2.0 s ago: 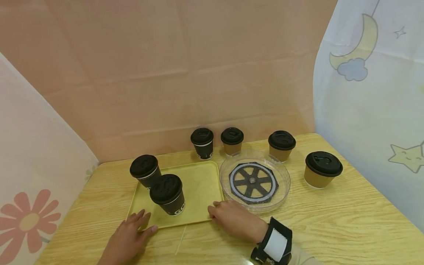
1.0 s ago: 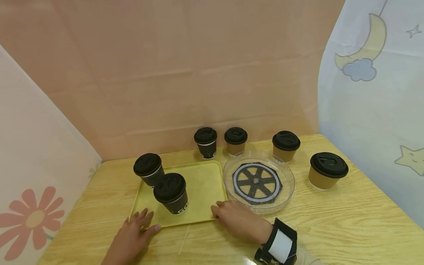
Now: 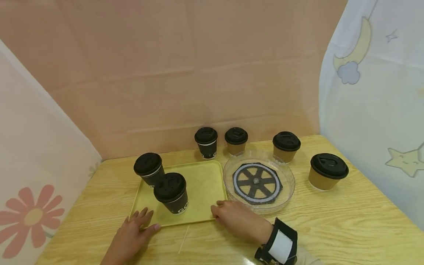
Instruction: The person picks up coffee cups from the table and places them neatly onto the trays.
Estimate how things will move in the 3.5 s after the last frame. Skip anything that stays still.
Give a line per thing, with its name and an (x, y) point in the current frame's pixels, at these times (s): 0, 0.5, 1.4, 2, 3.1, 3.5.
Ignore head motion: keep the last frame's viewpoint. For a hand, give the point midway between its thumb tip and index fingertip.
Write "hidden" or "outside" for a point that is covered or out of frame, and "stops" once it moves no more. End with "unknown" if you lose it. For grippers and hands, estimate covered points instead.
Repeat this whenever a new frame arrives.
right hand: (219, 222) (219, 222) (210, 186) (205, 162) (196, 142) (199, 139)

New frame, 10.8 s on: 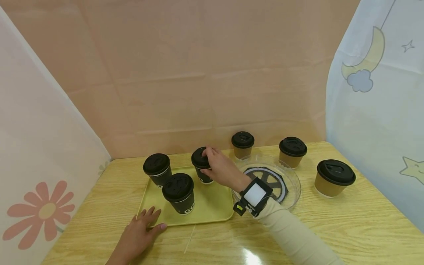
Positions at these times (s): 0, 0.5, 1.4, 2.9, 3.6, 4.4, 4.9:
left hand: (165, 221) (165, 221) (165, 220) (164, 220) (164, 220) (165, 220) (161, 212)
right hand: (204, 164) (203, 167) (202, 168) (202, 168) (211, 156) (239, 137) (242, 141)

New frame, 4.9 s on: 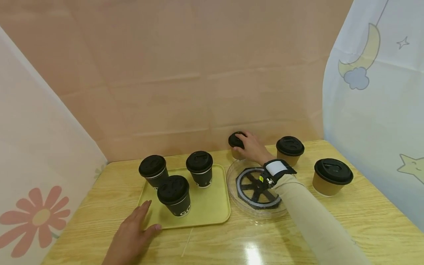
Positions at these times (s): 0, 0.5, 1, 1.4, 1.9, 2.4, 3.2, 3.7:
left hand: (157, 214) (155, 206) (185, 200) (220, 202) (236, 202) (242, 205) stops

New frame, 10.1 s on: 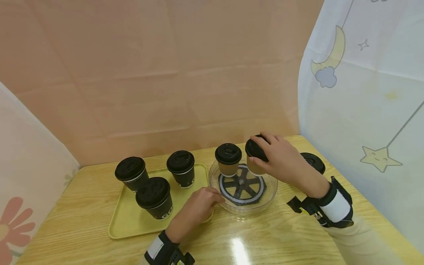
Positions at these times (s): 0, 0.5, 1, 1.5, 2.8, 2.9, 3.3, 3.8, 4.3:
brown coffee cup with black lid: (259, 155) (243, 173) (235, 182) stops
brown coffee cup with black lid: (312, 165) (312, 165) (312, 165) (312, 165) (312, 165) (312, 165) (305, 172) (306, 172) (308, 172)
left hand: (223, 204) (223, 204) (223, 204) (221, 204) (222, 203) (222, 202) (224, 203) (242, 213) (243, 214)
right hand: (255, 149) (237, 168) (229, 178) (229, 182) (304, 156) (304, 158) stops

